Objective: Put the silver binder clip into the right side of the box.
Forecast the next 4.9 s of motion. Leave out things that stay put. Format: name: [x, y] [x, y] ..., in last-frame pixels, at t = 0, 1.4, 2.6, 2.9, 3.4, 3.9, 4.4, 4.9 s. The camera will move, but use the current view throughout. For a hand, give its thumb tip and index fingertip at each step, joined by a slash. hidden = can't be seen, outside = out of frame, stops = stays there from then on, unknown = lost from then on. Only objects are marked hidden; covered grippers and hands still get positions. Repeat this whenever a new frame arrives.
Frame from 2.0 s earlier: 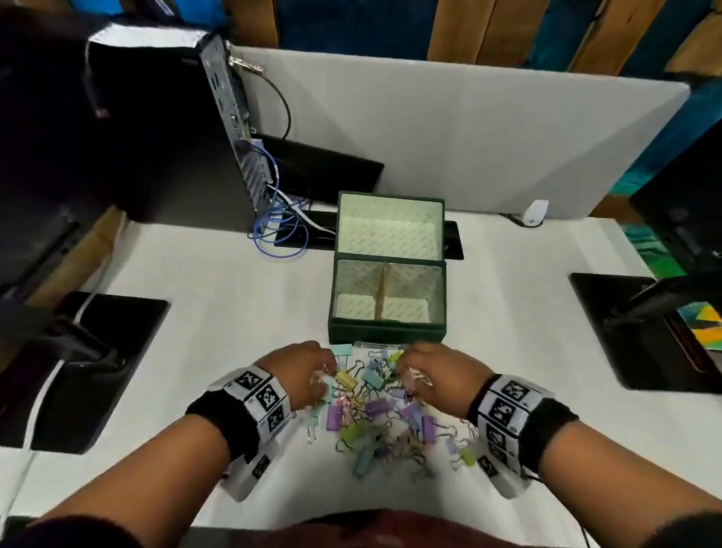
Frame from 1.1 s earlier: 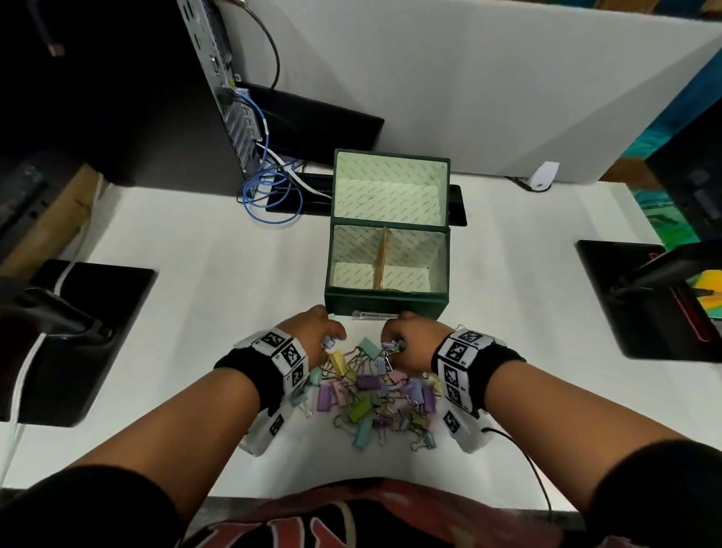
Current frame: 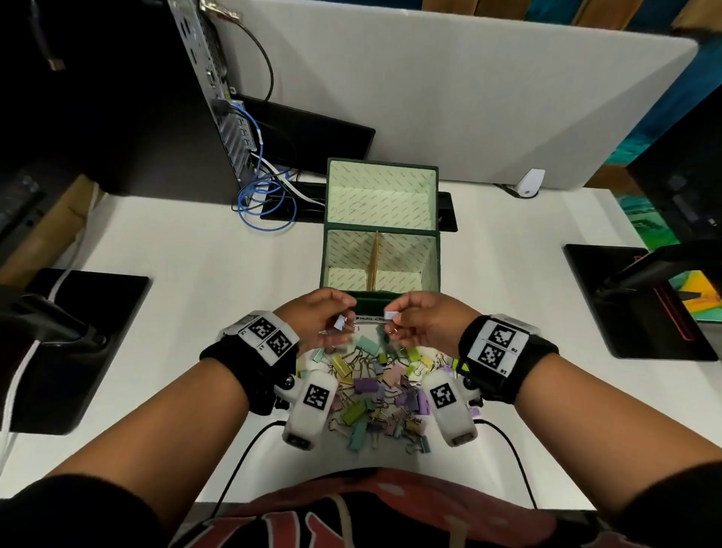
bunch of small silver binder clips: [340, 323] [316, 339] [340, 342] [323, 332] [313, 336] [329, 332] [352, 307] [382, 284]
left hand: [349, 297]/[356, 302] [318, 304]/[334, 322] [337, 303]/[359, 324] [322, 301]/[338, 319] [307, 295]/[330, 310] [328, 308]/[344, 317] [346, 318]/[368, 296] [390, 271]/[405, 268]
right hand: [390, 318]/[388, 311] [401, 366]/[390, 353] [345, 334]/[337, 320] [385, 341]/[376, 336] [384, 360]/[373, 357] [366, 322]/[349, 311] [409, 375]/[399, 363] [427, 331]/[430, 328]

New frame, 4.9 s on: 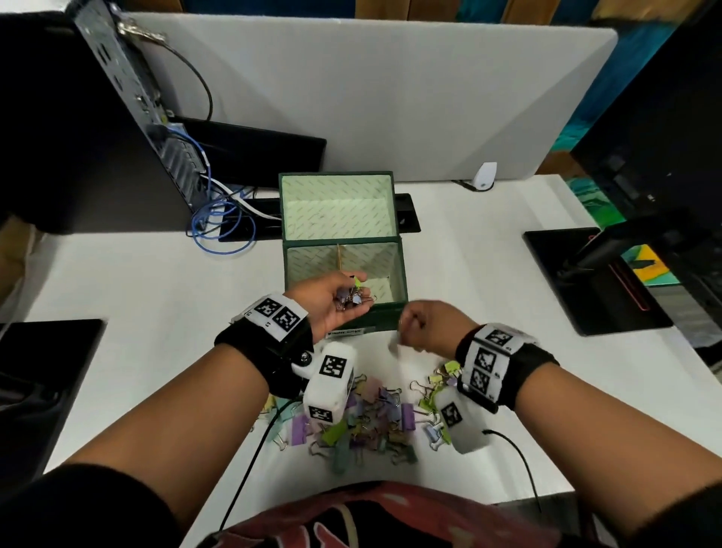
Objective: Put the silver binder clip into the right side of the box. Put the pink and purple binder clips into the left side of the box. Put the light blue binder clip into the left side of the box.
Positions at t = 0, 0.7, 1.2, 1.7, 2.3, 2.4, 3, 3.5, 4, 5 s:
bunch of small silver binder clips: [351, 295] [369, 293] stops
pink binder clip: [371, 389] [371, 389] [370, 391] [374, 355] [353, 292] [334, 278] [307, 305] stops
purple binder clip: [299, 429] [299, 429] [298, 431] [298, 419] [279, 297] [281, 286] [316, 294] stops
light blue binder clip: hidden hidden hidden hidden [294, 379] [294, 379] [294, 379] [296, 379] [289, 379] [293, 293]
yellow binder clip: [308, 384] [308, 384] [308, 384] [308, 384] [308, 384] [308, 384] [308, 384] [308, 384] [308, 384] [335, 377]
left hand: [354, 282]/[369, 278] [326, 292]/[336, 288] [299, 446]/[309, 422] [304, 438]/[312, 406] [293, 318]/[293, 290] [293, 305]/[294, 275] [299, 299]/[306, 261] [301, 400]/[313, 362] [298, 392]/[303, 377] [284, 345]/[290, 334]
right hand: [399, 338]/[401, 334] [404, 337]/[395, 336] [374, 403]/[356, 383] [366, 371]/[363, 356] [363, 289]/[351, 287] [348, 287]/[334, 272] [368, 345]/[342, 346] [366, 373]/[339, 347] [373, 361]/[368, 351] [343, 390]/[306, 376]

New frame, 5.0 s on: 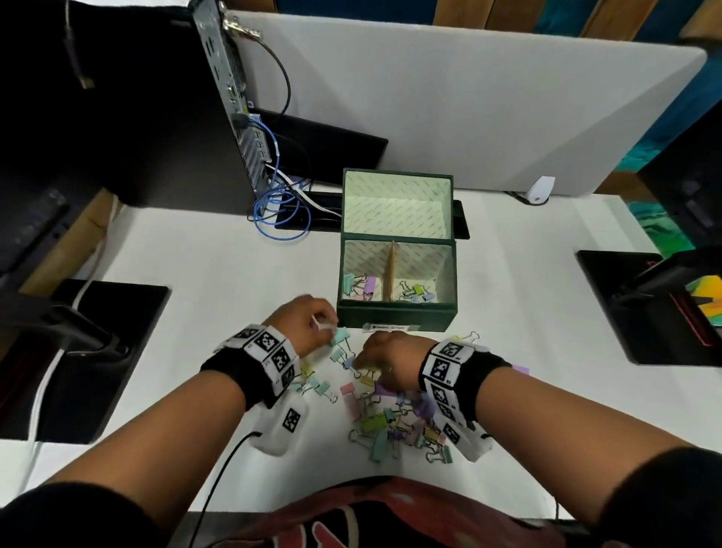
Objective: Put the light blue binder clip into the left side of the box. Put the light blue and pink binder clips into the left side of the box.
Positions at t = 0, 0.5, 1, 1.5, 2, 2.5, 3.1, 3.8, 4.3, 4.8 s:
light blue binder clip: [340, 336] [337, 343] [292, 336] [303, 352] [310, 357] [359, 244] hidden hidden hidden hidden
yellow binder clip: [383, 366] [389, 367] [392, 351] [379, 290] [360, 280] stops
bunch of small light blue and yellow binder clips: hidden hidden hidden hidden hidden hidden hidden [335, 392] [332, 374] [321, 355]
left hand: [333, 331]/[340, 321] [330, 359]/[348, 330] [298, 354]/[298, 330] [303, 372]/[308, 345] [306, 365]/[310, 353] [360, 259]/[356, 248] [316, 397]/[331, 382] [331, 401]/[350, 371] [331, 386]/[335, 370] [330, 343]/[342, 338]
right hand: [384, 382]/[349, 364] [391, 386]/[377, 365] [389, 366]/[380, 348] [367, 305]/[368, 285] [384, 343]/[373, 334] [386, 388]/[345, 368] [371, 387]/[334, 367] [383, 376]/[366, 370] [405, 363]/[398, 359] [393, 347]/[394, 339]

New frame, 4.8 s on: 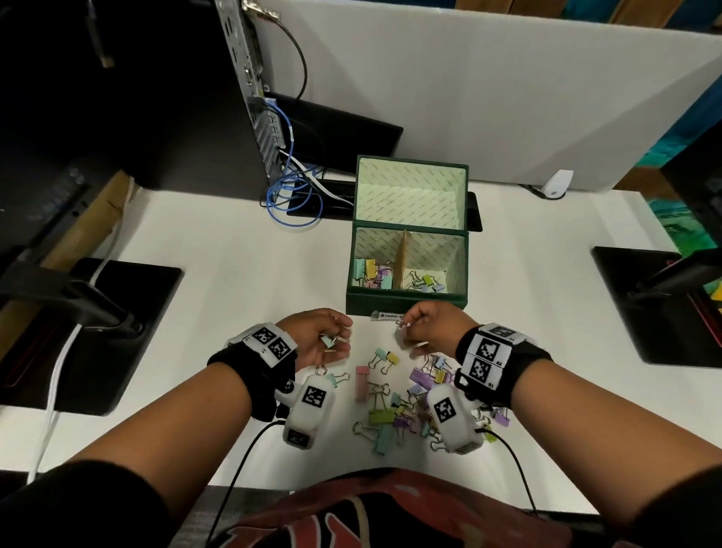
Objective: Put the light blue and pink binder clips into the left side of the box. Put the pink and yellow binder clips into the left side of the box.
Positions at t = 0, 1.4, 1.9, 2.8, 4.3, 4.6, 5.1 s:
bunch of small light blue and yellow binder clips: [329, 340] [325, 340] [279, 321] [268, 329] [427, 274] stops
left hand: [339, 329]/[351, 324] [327, 306]/[344, 325] [272, 294]/[288, 308] [261, 297]/[281, 311] [410, 213]/[416, 235] [353, 257]/[361, 253] [277, 389]/[293, 362]
right hand: [401, 335]/[402, 328] [375, 342]/[370, 327] [357, 374]/[347, 360] [382, 359]/[377, 349] [490, 360]/[480, 359] [488, 351]/[476, 340] [471, 354]/[453, 332]

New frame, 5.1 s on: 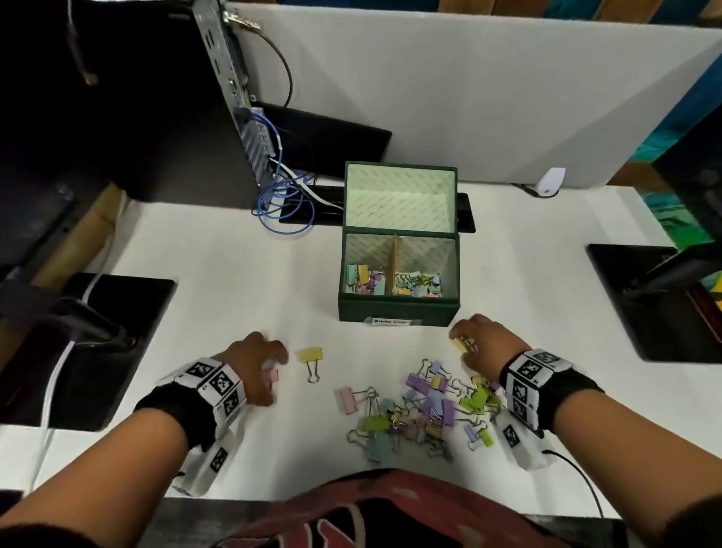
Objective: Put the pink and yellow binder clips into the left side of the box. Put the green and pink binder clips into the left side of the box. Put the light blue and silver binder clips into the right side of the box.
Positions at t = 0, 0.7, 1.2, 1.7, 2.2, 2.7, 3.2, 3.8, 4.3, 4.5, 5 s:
yellow binder clip: [461, 345] [420, 293] [350, 285] [350, 285] [350, 285] [350, 285] [350, 285] hidden hidden hidden hidden
pink binder clip: [272, 374] [283, 363] [339, 257] [363, 282] [363, 282] [363, 282] hidden hidden hidden hidden hidden
green binder clip: [376, 424] [376, 424] [376, 424] [376, 424] [382, 404] [392, 350] [364, 268] [351, 284] stops
pink binder clip: [346, 400] [346, 400] [346, 400] [346, 400] [347, 400] [350, 378] [340, 374] [385, 251] [366, 279] stops
light blue binder clip: [377, 447] [377, 447] [377, 447] [377, 447] [377, 447] [377, 447] [377, 447] [377, 447] [377, 447] [377, 444] [364, 385]
left hand: [271, 399]/[288, 371] [285, 377]/[286, 357] [338, 268]/[346, 247] [316, 327]/[332, 315] [342, 419]/[366, 375] [347, 389]/[346, 371] [337, 388]/[334, 367] [371, 255]/[360, 234] [376, 386]/[384, 364] [374, 449]/[401, 424] [367, 398]/[377, 386]
right hand: [466, 357]/[448, 335] [405, 313]/[415, 288] [409, 316]/[393, 305] [399, 384]/[374, 373] [389, 418]/[360, 400] [384, 366]/[388, 340] [385, 284]/[388, 252] [433, 365]/[413, 359] [434, 398]/[415, 362] [419, 427]/[391, 379] [423, 371]/[416, 350]

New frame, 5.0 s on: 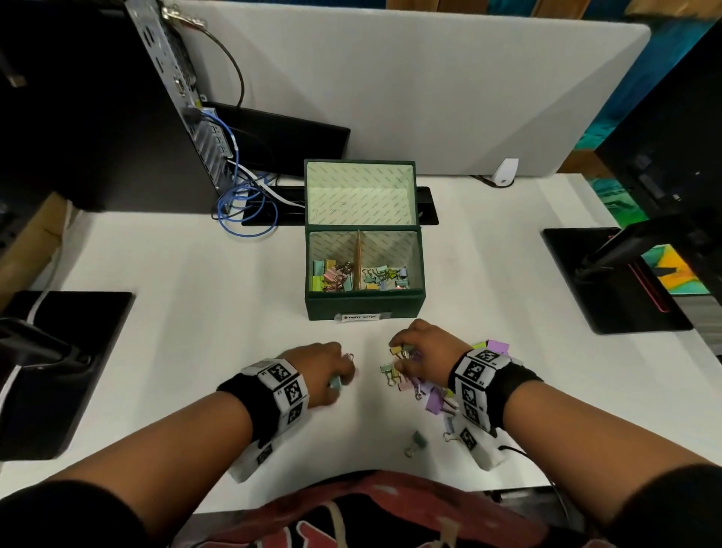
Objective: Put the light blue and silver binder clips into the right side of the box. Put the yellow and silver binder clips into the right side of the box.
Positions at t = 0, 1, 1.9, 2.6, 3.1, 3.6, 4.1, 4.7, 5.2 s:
light blue binder clip: [336, 382] [348, 283] stops
small pale pink binder clip: hidden hidden [397, 355] [410, 323] hidden hidden hidden hidden hidden
small yellow binder clip: hidden hidden hidden [398, 355] [398, 355] [407, 354] [397, 351] [383, 348] [354, 342]
small silver-blue binder clip: hidden hidden hidden [451, 356] [451, 356] [454, 356] [451, 359] [428, 325] [356, 339]
left hand: [340, 394]/[350, 382] [346, 365]/[356, 359] [382, 252]/[388, 237] [361, 376]/[373, 365] [357, 376]/[375, 365] [382, 372]/[421, 341] [377, 358]/[387, 355] [388, 342]/[389, 337] [370, 316]/[367, 336]
right hand: [395, 362]/[387, 342] [391, 364]/[377, 347] [401, 368]/[392, 350] [403, 323]/[408, 314] [420, 289]/[411, 277] [452, 378]/[436, 341] [456, 367]/[442, 360] [426, 337]/[426, 322] [446, 376]/[437, 354]

